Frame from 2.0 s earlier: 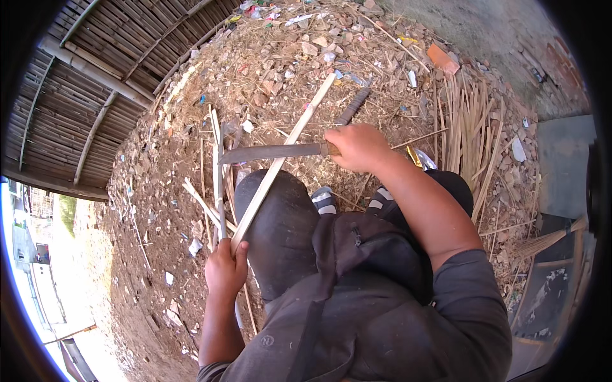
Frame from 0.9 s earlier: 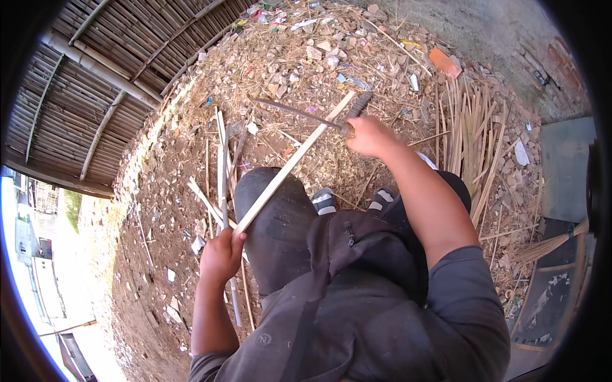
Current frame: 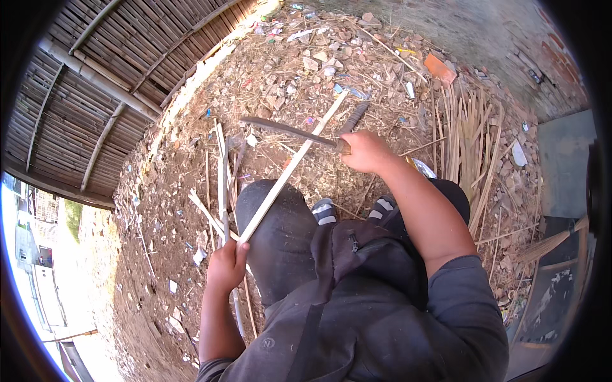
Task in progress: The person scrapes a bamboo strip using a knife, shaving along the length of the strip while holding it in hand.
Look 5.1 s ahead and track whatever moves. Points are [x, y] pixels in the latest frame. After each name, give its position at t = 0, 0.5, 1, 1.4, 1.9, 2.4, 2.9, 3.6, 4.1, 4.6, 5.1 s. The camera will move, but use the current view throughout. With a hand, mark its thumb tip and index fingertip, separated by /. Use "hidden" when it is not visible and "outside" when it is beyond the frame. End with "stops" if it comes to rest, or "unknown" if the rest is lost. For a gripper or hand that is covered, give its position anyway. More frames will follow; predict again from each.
long knife with wooden handle: [304, 135] [295, 170] [287, 177] [293, 157] [308, 136] [285, 179] [299, 146] [323, 116] [301, 144] [296, 154] [297, 163]
left hand: [246, 244]/[237, 253] [245, 243]/[234, 253] [248, 245]/[240, 258] [254, 243]/[248, 254] [255, 239]/[247, 251] [256, 242]/[247, 252] [257, 237]/[247, 248] [253, 241]/[243, 251] stops
right hand: [348, 157]/[346, 148] [347, 168]/[344, 159] [335, 179]/[332, 168] [338, 171]/[335, 165] [346, 160]/[346, 157] [331, 174]/[331, 170] [340, 167]/[342, 161] [355, 153]/[354, 148] [347, 167]/[346, 157] [341, 172]/[343, 162] [347, 177]/[345, 164]

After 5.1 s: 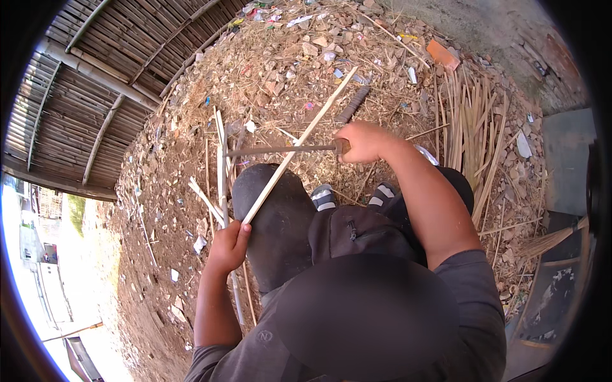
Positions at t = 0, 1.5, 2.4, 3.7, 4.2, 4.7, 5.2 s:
pale bamboo strip: [295, 149] [286, 154] [287, 159] [260, 145] [278, 147] [289, 156] [295, 162]
long knife with wooden handle: [295, 148] [309, 125] [317, 109] [399, 65] [342, 77] [299, 142] [309, 120]
left hand: [249, 224]/[240, 237] [249, 227]/[238, 235] [247, 226]/[232, 233] [240, 234]/[228, 231] [241, 226]/[238, 235] [248, 234]/[241, 244] [247, 234]/[236, 243]
right hand: [346, 162]/[344, 149] [349, 147]/[354, 136] [352, 139]/[352, 130] [400, 97]/[407, 96] [376, 122]/[387, 104] [341, 153]/[343, 139] [348, 138]/[349, 128]

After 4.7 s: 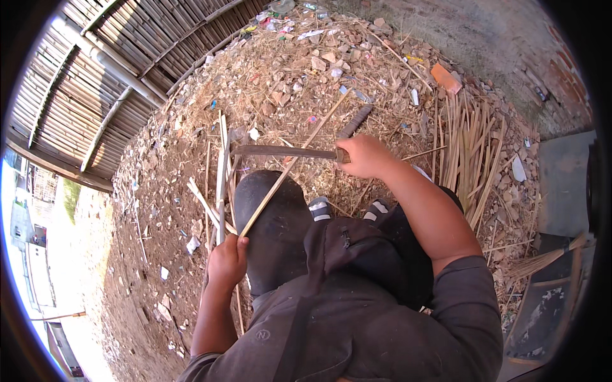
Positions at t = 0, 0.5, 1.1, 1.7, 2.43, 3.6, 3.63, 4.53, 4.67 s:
pale bamboo strip: [290, 166] [294, 172] [284, 177] [286, 167] stops
long knife with wooden handle: [300, 153] [311, 133] [333, 108] [310, 127] [329, 111] [282, 165] [284, 160] [307, 122] [291, 140]
left hand: [244, 238]/[236, 248] [243, 238]/[231, 247] [239, 234]/[232, 244] [237, 233]/[234, 249] [232, 234]/[234, 252] [240, 233]/[238, 249] stops
right hand: [339, 167]/[342, 154] [347, 153]/[348, 143] [349, 139]/[355, 128] [348, 142]/[361, 131] [367, 133]/[374, 124] [331, 167]/[330, 160] [333, 160]/[333, 154] [343, 146]/[344, 140] [342, 146]/[343, 139]

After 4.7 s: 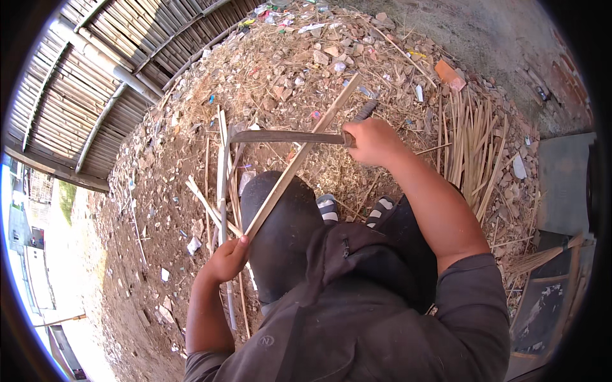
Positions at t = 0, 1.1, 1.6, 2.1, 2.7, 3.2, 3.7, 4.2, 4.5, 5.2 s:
pale bamboo strip: [295, 162] [293, 158] [291, 161] [292, 165] [290, 159] [299, 155] [303, 164] [302, 162] [296, 152] [319, 45]
long knife with wooden handle: [301, 137] [312, 120] [324, 105] [297, 162] [358, 83] [338, 95] [302, 153] [353, 96] [359, 77] [389, 70]
left hand: [246, 235]/[246, 259] [244, 235]/[243, 258] [240, 242]/[240, 265] [241, 242]/[240, 266] [241, 239]/[242, 262] [253, 229]/[246, 240] [258, 232]/[246, 243] [255, 228]/[246, 241] [250, 225]/[244, 238] [326, 106]/[337, 124]
right hand: [355, 144]/[356, 136] [357, 140]/[357, 133] [367, 133]/[368, 124] [349, 152]/[349, 143] [375, 121]/[376, 114] [375, 131]/[380, 121] [350, 161]/[350, 151] [370, 141]/[373, 135] [377, 127]/[382, 123] [386, 121]/[386, 121]

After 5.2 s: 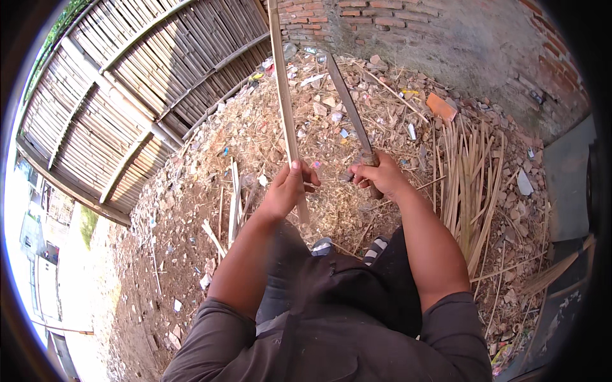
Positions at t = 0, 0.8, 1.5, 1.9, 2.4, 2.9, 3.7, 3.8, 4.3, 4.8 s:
pale bamboo strip: [286, 110] [290, 112] [279, 194] [271, 206] [279, 202] [288, 215] stops
long knife with wooden handle: [354, 119] [341, 127] [326, 149] [345, 131] [347, 125] [291, 207] [299, 188] [288, 209] [310, 175] [320, 165]
left hand: [295, 161]/[308, 175] [314, 157]/[313, 154] [240, 203]/[232, 178] [226, 221]/[217, 216] [238, 259]/[228, 264] [253, 272]/[249, 283] [253, 269]/[247, 280] [252, 270]/[247, 281] [250, 268]/[244, 279] [247, 266]/[242, 278]
right hand: [355, 167]/[357, 166] [353, 185]/[354, 173] [359, 208]/[361, 196] [364, 183]/[365, 176] [364, 167]/[377, 157] [328, 217]/[332, 208] [334, 207]/[334, 201] [332, 213]/[331, 206] [339, 201]/[339, 193] [349, 193]/[349, 187]

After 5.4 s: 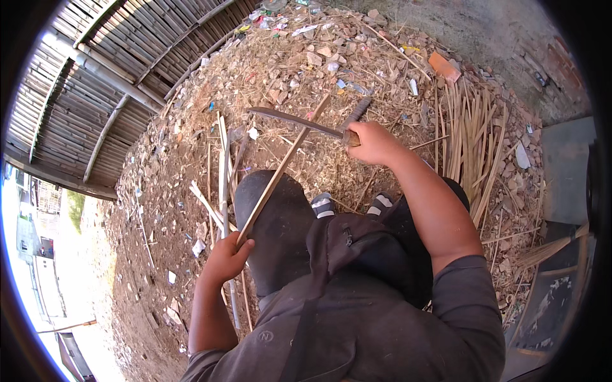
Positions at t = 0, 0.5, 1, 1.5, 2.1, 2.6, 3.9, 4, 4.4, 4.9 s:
long knife with wooden handle: [310, 124] [294, 164] [313, 116] [319, 121] [294, 156] [293, 138] [304, 123] [304, 129] [297, 145] [284, 166]
right hand: [350, 149]/[350, 136] [342, 164]/[340, 150] [350, 148]/[349, 139] [353, 149]/[351, 141] [342, 156]/[344, 147] [335, 156]/[335, 148] [346, 147]/[347, 134] [346, 149]/[349, 137] [340, 159]/[343, 149] [334, 160]/[335, 153]

